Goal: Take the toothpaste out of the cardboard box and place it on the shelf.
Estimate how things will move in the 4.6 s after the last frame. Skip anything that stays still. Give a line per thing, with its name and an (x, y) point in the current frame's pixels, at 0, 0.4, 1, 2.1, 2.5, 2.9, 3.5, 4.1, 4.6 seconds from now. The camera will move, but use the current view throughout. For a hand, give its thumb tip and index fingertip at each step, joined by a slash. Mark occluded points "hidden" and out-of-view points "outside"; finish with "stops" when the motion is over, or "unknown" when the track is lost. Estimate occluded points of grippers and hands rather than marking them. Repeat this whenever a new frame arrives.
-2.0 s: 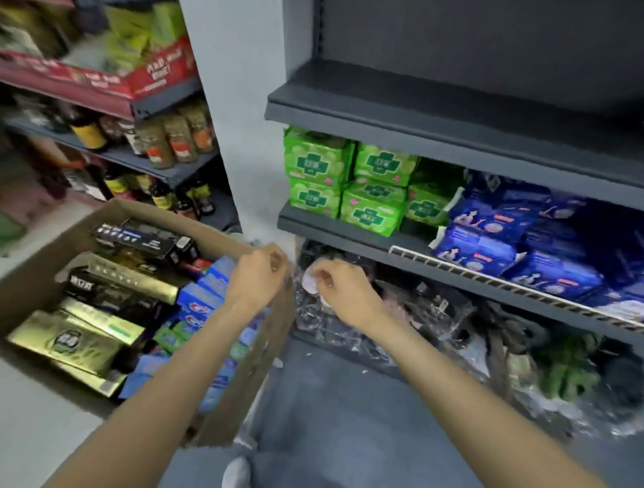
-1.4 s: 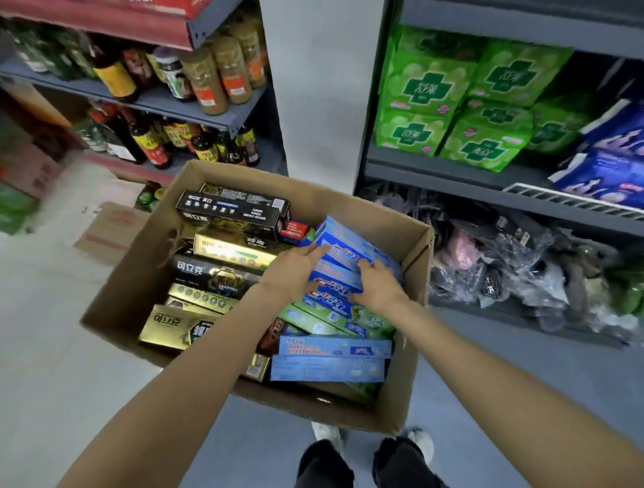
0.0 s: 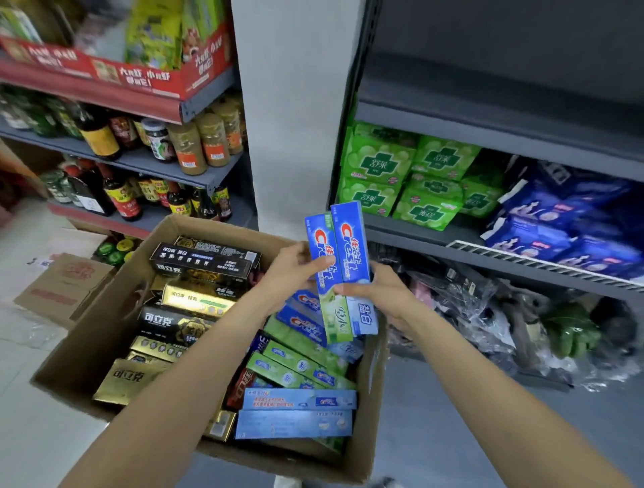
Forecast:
blue-green Crest toothpaste box: (329, 279) (468, 199) outside outside (641, 90) (636, 89) (631, 91) stops
blue Crest toothpaste box: (354, 267) (508, 214) outside outside outside outside (633, 75) (635, 74) outside
left hand: (331, 259)/(329, 252) (473, 171)/(453, 164) outside (637, 67)/(622, 54) (619, 83)/(612, 56) (589, 68)/(594, 66) (620, 39)/(610, 58) (601, 63)/(593, 59) (622, 105)/(611, 103)
right hand: (334, 291)/(339, 272) (490, 226)/(494, 214) outside outside outside outside outside (639, 76)/(640, 54) (643, 110)/(627, 102)

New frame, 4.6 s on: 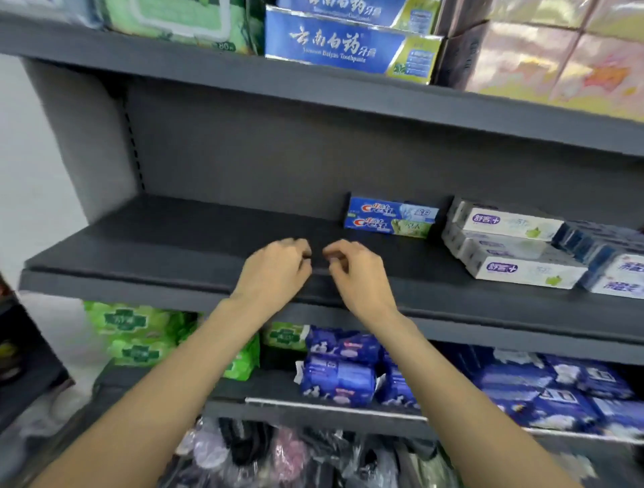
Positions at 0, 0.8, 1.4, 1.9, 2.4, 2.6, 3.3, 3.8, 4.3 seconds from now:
blue-green Crest toothpaste box: hidden outside outside outside outside (130, 426) (347, 254) (381, 227) (390, 227)
blue Crest toothpaste box: hidden outside outside outside outside (185, 420) (408, 256) (443, 224) (436, 220)
left hand: (309, 256)/(308, 252) outside outside outside outside (60, 355)/(37, 370) (332, 244)/(304, 220) (368, 217)/(356, 214) (380, 221)/(354, 207)
right hand: (335, 260)/(323, 250) outside outside outside outside outside/(129, 414) (384, 245)/(395, 243) (443, 191)/(437, 203) (435, 190)/(430, 198)

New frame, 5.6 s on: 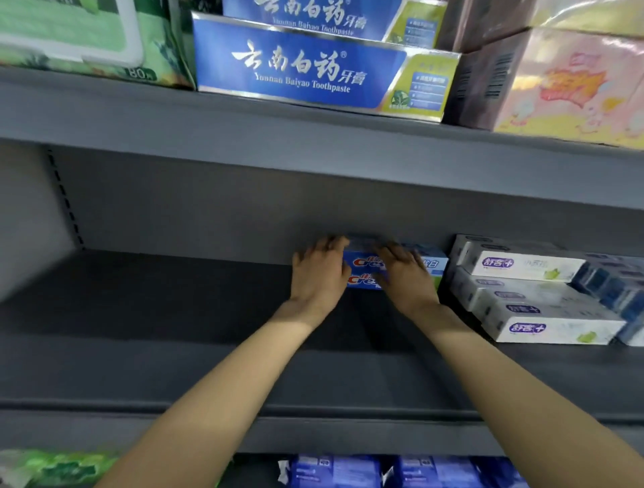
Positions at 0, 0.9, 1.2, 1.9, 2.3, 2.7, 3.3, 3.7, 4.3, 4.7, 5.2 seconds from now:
blue-green Crest toothpaste box: outside outside outside outside outside outside outside (319, 364) (384, 281) (385, 289) (386, 291)
blue Crest toothpaste box: outside outside outside outside outside outside outside (427, 451) (441, 281) (420, 260) (386, 261)
left hand: (345, 259)/(344, 237) outside outside outside outside outside outside (256, 337)/(257, 334) (361, 276)/(355, 264) (352, 288)/(336, 272) (328, 261)/(326, 254)
right hand: (375, 271)/(375, 239) outside outside outside outside outside outside (411, 424)/(408, 417) (419, 260)/(432, 249) (405, 257)/(407, 243) (387, 265)/(377, 232)

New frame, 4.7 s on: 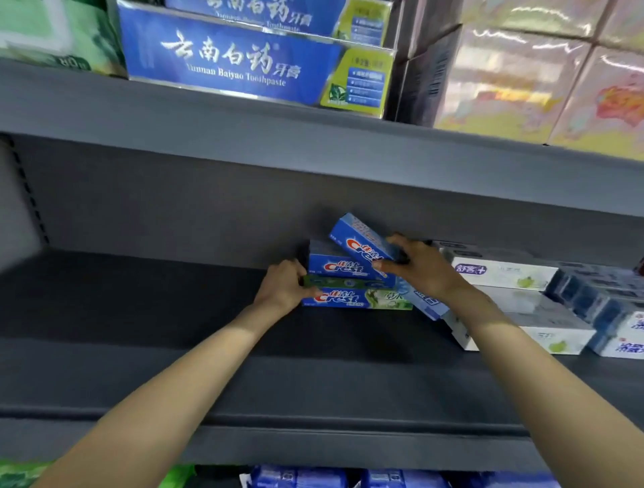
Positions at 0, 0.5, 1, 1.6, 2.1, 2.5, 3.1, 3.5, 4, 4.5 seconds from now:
blue Crest toothpaste box: (388, 265) (357, 266) (363, 274) (363, 269) stops
left hand: (322, 293)/(307, 277) (298, 265)/(297, 258) (310, 268)/(307, 257) (268, 404)/(266, 394) outside outside outside outside outside unknown
right hand: (372, 261)/(377, 248) (356, 270)/(348, 237) (354, 279)/(350, 249) (306, 409)/(290, 401) outside outside outside outside outside outside

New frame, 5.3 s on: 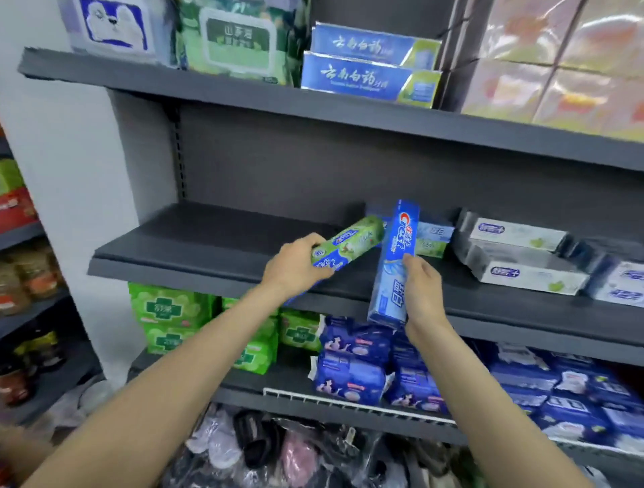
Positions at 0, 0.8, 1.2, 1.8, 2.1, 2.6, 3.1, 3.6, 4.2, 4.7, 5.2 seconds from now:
blue-green Crest toothpaste box: (337, 254) (406, 248) (400, 249) stops
blue Crest toothpaste box: (394, 264) (448, 223) (399, 218) (399, 234) stops
blue-green Crest toothpaste box: outside outside outside outside outside outside outside outside outside outside (19, 400)
blue Crest toothpaste box: outside outside outside outside outside outside outside outside outside outside (71, 424)
left hand: (334, 270)/(328, 249) (394, 242)/(395, 218) (356, 214)/(358, 222) (370, 219)/(365, 213) (355, 231)/(356, 219) (235, 354)/(238, 342) outside outside outside outside (23, 405)/(17, 417)
right hand: (404, 258)/(397, 266) (457, 218)/(451, 207) (411, 218)/(407, 203) (411, 227)/(401, 214) (384, 236)/(378, 224) (264, 356)/(254, 351) outside outside outside outside (94, 387)/(98, 376)

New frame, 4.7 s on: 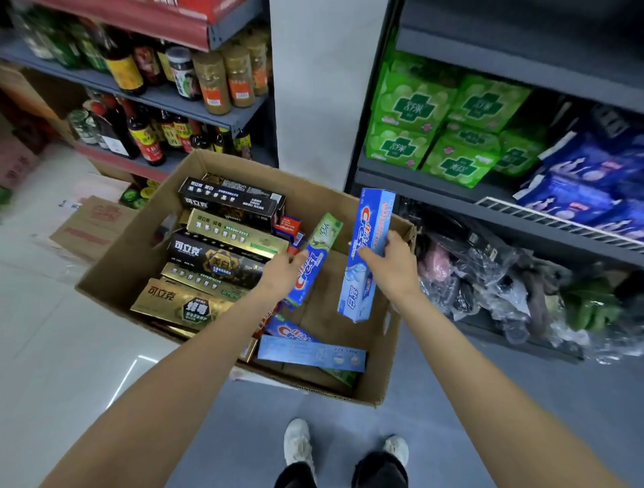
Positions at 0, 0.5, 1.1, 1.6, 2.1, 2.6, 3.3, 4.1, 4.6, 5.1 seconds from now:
blue-green Crest toothpaste box: (313, 260) (461, 146) outside outside outside outside outside hidden hidden hidden
blue Crest toothpaste box: (366, 255) (493, 172) outside outside outside outside outside hidden hidden hidden
blue Crest toothpaste box: (312, 353) (312, 353) (312, 353) (312, 353) (312, 353) (312, 353) (312, 353) (312, 353) (295, 349) (335, 299)
blue-green Crest toothpaste box: (300, 335) (300, 335) (300, 335) (300, 335) (300, 335) (300, 335) (300, 335) (300, 335) (300, 335) (318, 352)
left hand: (307, 249)/(299, 273) (460, 149)/(470, 156) outside outside outside outside outside (312, 284)/(303, 282) (269, 347)/(280, 305) (301, 334)/(294, 312)
right hand: (361, 245)/(372, 242) (524, 141)/(523, 133) outside outside outside outside outside (362, 277)/(353, 284) (302, 369)/(300, 325) (316, 308)/(330, 294)

